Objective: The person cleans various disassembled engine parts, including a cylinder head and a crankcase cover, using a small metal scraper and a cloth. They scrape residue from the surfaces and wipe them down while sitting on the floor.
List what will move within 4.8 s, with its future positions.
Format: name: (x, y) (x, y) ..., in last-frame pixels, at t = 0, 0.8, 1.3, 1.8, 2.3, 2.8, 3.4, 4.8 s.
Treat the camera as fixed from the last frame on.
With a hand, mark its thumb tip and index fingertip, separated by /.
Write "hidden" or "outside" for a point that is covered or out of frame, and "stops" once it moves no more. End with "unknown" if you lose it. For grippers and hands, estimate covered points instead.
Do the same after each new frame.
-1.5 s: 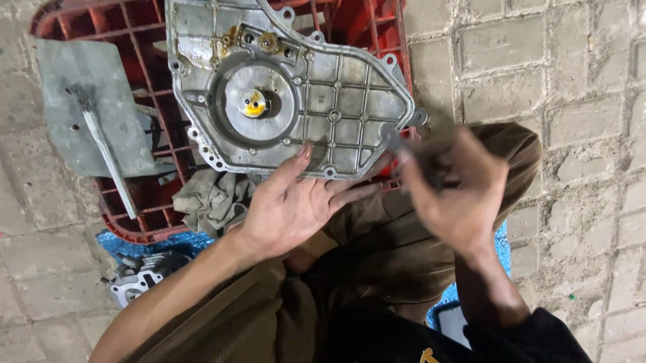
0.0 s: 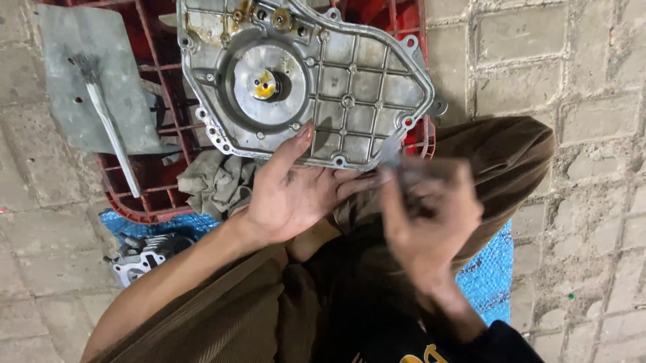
silver crankcase cover: (301, 81) (300, 79) (300, 81) (305, 79) (309, 89) (300, 58) (300, 57) (294, 58)
small metal scraper: (395, 163) (370, 161) (375, 163) (361, 165) (425, 136) outside (444, 71) (439, 79)
left hand: (309, 137)/(354, 110) (318, 133)/(355, 122) (318, 134)/(356, 122) (327, 138)/(349, 144) (314, 253)/(346, 240) (238, 169)/(248, 148) (269, 166)/(282, 164) (283, 155)/(291, 123)
right hand: (388, 170)/(414, 161) (366, 178)/(384, 171) (371, 180)/(386, 183) (370, 175)/(387, 179) (438, 141)/(452, 141) outside (444, 81)/(464, 61) (415, 77)/(411, 62)

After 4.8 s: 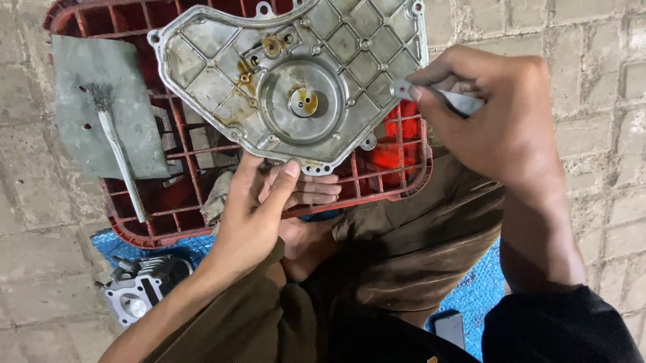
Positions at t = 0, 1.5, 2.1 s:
small metal scraper: (439, 97) (421, 89) (408, 60)
right hand: (416, 95)/(414, 82) (413, 81)/(416, 83) (430, 65)/(403, 67)

